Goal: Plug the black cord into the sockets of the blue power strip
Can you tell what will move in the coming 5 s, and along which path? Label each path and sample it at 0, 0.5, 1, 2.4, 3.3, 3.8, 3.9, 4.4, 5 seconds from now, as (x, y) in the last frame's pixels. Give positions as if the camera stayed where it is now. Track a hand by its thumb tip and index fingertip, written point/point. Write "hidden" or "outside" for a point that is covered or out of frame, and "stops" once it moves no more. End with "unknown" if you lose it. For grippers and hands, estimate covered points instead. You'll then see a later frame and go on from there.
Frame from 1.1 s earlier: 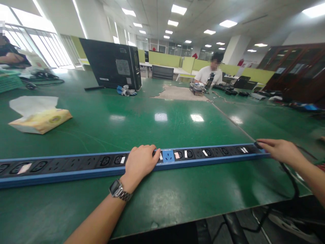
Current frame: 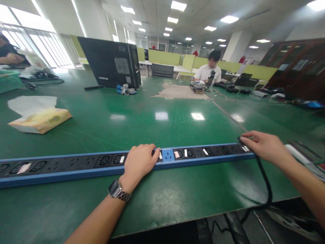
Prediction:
black power plug with cord: (241, 141) (201, 149) (198, 150) (170, 143) (159, 149) (169, 153) (170, 156) (199, 146) (200, 151)
left hand: (160, 148)/(155, 153) (159, 148)/(155, 152) (157, 147)/(155, 153) (173, 149)/(179, 165) (157, 150)/(161, 173) (173, 155)/(169, 176) (170, 158)/(166, 175) (154, 152)/(153, 148) (154, 151)/(152, 148)
right hand: (237, 140)/(237, 140) (200, 144)/(201, 146) (198, 144)/(199, 145) (173, 139)/(178, 146) (174, 138)/(179, 147) (172, 139)/(176, 148) (166, 148)/(170, 152) (200, 143)/(198, 143) (201, 148)/(200, 147)

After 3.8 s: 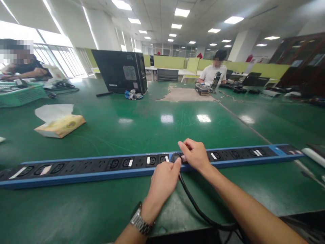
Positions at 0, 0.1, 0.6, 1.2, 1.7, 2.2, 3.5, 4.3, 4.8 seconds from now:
black power plug with cord: (176, 158) (177, 161) (207, 151) (207, 156) (210, 152) (252, 149) (276, 150) (273, 149) (248, 152)
left hand: (181, 160)/(176, 182) (177, 163)/(173, 181) (161, 157)/(160, 153) stops
right hand: (179, 144)/(183, 153) (172, 154)/(177, 157) (207, 149)/(206, 148) (208, 154)/(208, 152) (215, 151)/(213, 150) (251, 150)/(254, 148) (279, 151)/(277, 149) (272, 148)/(272, 149) (252, 150)/(252, 151)

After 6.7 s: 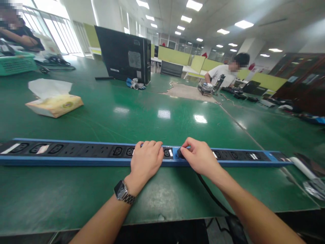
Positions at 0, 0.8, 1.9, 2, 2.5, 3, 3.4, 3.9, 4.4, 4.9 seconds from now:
black power plug with cord: (180, 153) (179, 154) (142, 150) (143, 152) (171, 148) (181, 153) (181, 152) (212, 152) (211, 152) (236, 154)
left hand: (163, 148)/(163, 145) (181, 172)/(183, 177) (146, 148)/(144, 170) (148, 149)/(145, 170) (173, 148)/(172, 173) (182, 150)/(182, 176) (164, 145)/(163, 145) (166, 147)/(162, 148) stops
right hand: (185, 148)/(185, 152) (178, 148)/(180, 152) (189, 144)/(188, 147) (189, 144)/(189, 147) (189, 143)/(190, 149) (191, 140)/(189, 144) (180, 153)/(181, 147) (211, 152)/(208, 147) (208, 154)/(209, 151) (238, 151)/(235, 150)

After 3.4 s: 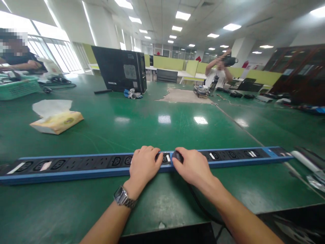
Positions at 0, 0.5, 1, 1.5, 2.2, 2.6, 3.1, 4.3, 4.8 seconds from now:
black power plug with cord: (177, 157) (209, 154) (209, 154) (234, 154) (244, 153) (275, 149) hidden (247, 152) (210, 153)
right hand: (176, 157)/(177, 151) (208, 154)/(205, 149) (205, 156)/(207, 153) (235, 150)/(233, 150) (239, 151)/(237, 151) (274, 143)/(271, 146) unknown

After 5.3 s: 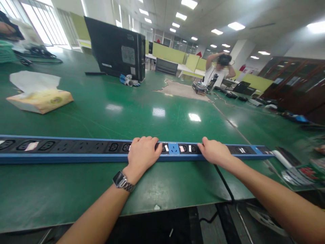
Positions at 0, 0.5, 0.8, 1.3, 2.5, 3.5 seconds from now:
black power plug with cord: (202, 148) (177, 148) (176, 149) (180, 133) (175, 148) (225, 146)
left hand: (162, 143)/(158, 145) (157, 140)/(157, 140) (179, 167)/(180, 173) (172, 138)/(178, 153) (178, 146)/(173, 165) (162, 143)/(158, 144)
right hand: (201, 143)/(206, 146) (173, 138)/(178, 146) (173, 141)/(177, 146) (180, 136)/(184, 142) (184, 132)/(185, 141) (225, 145)/(223, 142)

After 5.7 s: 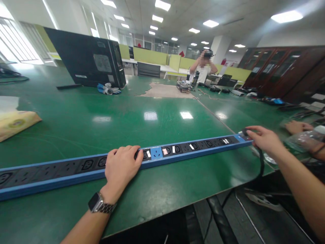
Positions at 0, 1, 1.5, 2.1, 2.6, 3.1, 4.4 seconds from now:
black power plug with cord: (246, 133) (236, 131) (220, 141) (188, 147) (179, 143) (156, 154) (117, 162)
left hand: (143, 150)/(141, 149) (143, 150)/(141, 149) (143, 150)/(141, 150) (143, 150)/(141, 150) (135, 148)/(138, 145) (156, 173)/(160, 174) (118, 157)/(116, 177)
right hand: (247, 132)/(246, 131) (238, 133)/(236, 130) (223, 136)/(222, 136) (189, 141)/(190, 143) (176, 141)/(179, 145) (158, 146)/(160, 148) (166, 142)/(171, 149)

